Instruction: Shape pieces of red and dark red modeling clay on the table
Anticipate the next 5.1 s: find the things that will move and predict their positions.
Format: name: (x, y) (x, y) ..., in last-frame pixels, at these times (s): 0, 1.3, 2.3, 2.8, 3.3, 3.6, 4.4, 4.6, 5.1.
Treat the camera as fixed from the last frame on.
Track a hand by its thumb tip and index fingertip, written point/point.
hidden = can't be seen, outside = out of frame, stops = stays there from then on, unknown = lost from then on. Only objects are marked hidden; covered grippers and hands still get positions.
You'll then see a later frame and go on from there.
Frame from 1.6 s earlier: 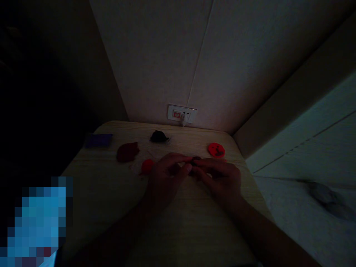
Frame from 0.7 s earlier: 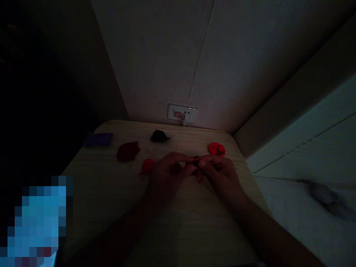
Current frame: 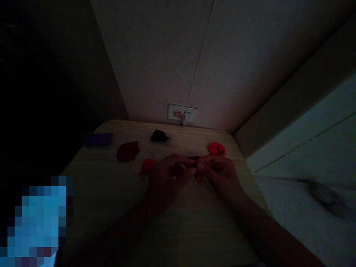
small black clay strip: (196, 165) (195, 166) (195, 167) (201, 163) (198, 168) (198, 170) (198, 176) (198, 176) (197, 179)
left hand: (192, 169)/(193, 164) (191, 170)/(192, 165) (188, 162)/(188, 165) (189, 163)/(189, 166) (198, 169)/(189, 175) (199, 171)/(189, 178) (196, 174)/(190, 179) (196, 175)/(190, 181) (198, 178)/(187, 183)
right hand: (196, 166)/(195, 165) (194, 170)/(195, 165) (195, 171)/(196, 164) (203, 164)/(201, 160) (201, 169)/(201, 164) (199, 172)/(199, 166) (201, 176)/(198, 172) (201, 179)/(198, 175) (200, 183)/(196, 180)

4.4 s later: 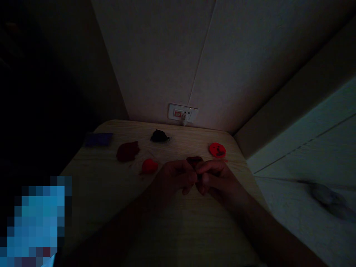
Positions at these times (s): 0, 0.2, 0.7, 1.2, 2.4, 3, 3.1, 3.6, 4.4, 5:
small black clay strip: (199, 177) (199, 177) (198, 180) (197, 178) (193, 168) (192, 166) (193, 166) (193, 166) (198, 164) (194, 164)
left hand: (196, 174)/(191, 180) (197, 176)/(191, 181) (199, 178)/(188, 184) (204, 187)/(185, 184) (193, 166)/(191, 166) (192, 164)/(190, 166) (192, 164)/(190, 166) (193, 164)/(189, 164) (193, 163)/(187, 164) (194, 166)/(188, 163)
right hand: (202, 177)/(199, 173) (202, 180)/(198, 175) (201, 184)/(197, 181) (202, 181)/(197, 179) (194, 172)/(191, 168) (195, 171)/(192, 168) (195, 171)/(192, 169) (194, 172)/(193, 163) (199, 166)/(198, 163) (197, 168)/(197, 164)

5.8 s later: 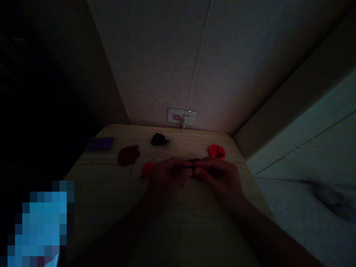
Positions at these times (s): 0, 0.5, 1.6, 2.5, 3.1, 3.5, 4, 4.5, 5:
small black clay strip: (193, 168) (194, 168) (194, 168) (194, 165) (193, 166) (193, 166) (192, 168) (206, 161) (209, 172)
left hand: (192, 170)/(191, 166) (192, 172)/(193, 166) (190, 172)/(193, 166) (188, 170)/(190, 165) (189, 169)/(190, 165) (189, 169)/(190, 165) (189, 168)/(191, 168) (182, 161)/(187, 165) (184, 173)/(188, 169)
right hand: (194, 172)/(194, 165) (193, 172)/(194, 169) (195, 171)/(194, 168) (197, 165)/(196, 167) (199, 165)/(196, 168) (196, 166)/(196, 169) (193, 172)/(192, 166) (209, 160)/(209, 160) (212, 174)/(211, 174)

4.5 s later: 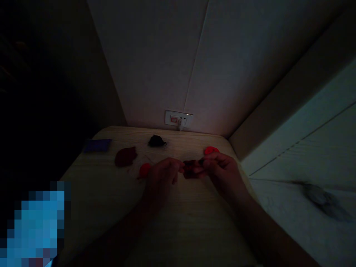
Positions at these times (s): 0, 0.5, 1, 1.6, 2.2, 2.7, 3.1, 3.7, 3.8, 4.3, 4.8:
small black clay strip: (201, 162) (205, 173) (193, 173) (193, 174) (193, 173) (193, 173) (193, 173) (192, 173) (192, 173) hidden hidden
left hand: (178, 161)/(183, 166) (181, 174)/(184, 170) (179, 179)/(184, 178) (180, 179)/(184, 177) (180, 178)/(185, 177) (179, 179)/(184, 177) (179, 179)/(184, 177) (179, 179)/(184, 176) (180, 179)/(184, 177) (180, 177)/(184, 175) (183, 177)/(182, 166)
right hand: (204, 161)/(204, 161) (207, 175)/(207, 175) (201, 173)/(200, 173) (200, 175)/(200, 172) (200, 174)/(201, 173) (200, 174)/(200, 174) (201, 175)/(200, 172) (200, 173)/(199, 172) (200, 173)/(199, 172) (211, 169)/(208, 167) (204, 176)/(202, 162)

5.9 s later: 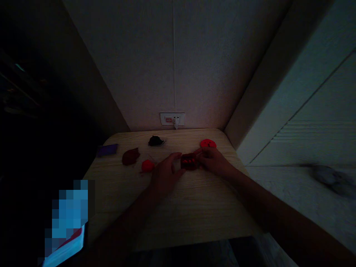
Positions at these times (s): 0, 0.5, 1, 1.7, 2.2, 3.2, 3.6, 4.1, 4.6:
dark red clay slab with red decorations: (190, 162) (194, 163) (206, 166) (229, 156) (228, 153) stops
left hand: (183, 170)/(181, 154) (184, 161)/(184, 157) (197, 163)/(197, 163) (207, 160)/(209, 161) (218, 157)/(220, 156) (221, 157)/(222, 155) (225, 169)/(225, 157) (226, 170)/(225, 158) (213, 183)/(214, 175)
right hand: (196, 158)/(193, 157) (202, 159)/(199, 156) (214, 163)/(211, 161) (237, 154)/(236, 154) (235, 149)/(232, 152) (239, 155)/(236, 150) (234, 165)/(228, 157) (234, 165)/(228, 158) (235, 181)/(227, 172)

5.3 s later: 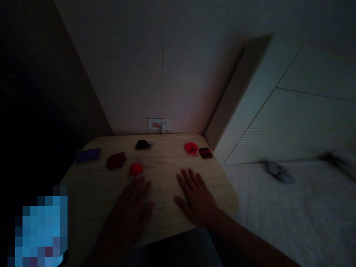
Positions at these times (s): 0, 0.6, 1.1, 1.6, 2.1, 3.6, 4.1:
left hand: (150, 202)/(152, 184) (150, 202)/(152, 183) (150, 202)/(151, 184) (139, 191)/(143, 184) (119, 163)/(119, 154) unknown
right hand: (177, 198)/(177, 175) (175, 196)/(176, 174) (176, 195)/(176, 174) (176, 195)/(176, 174) (176, 195)/(176, 175) (152, 166)/(150, 148) (149, 178)/(149, 153)

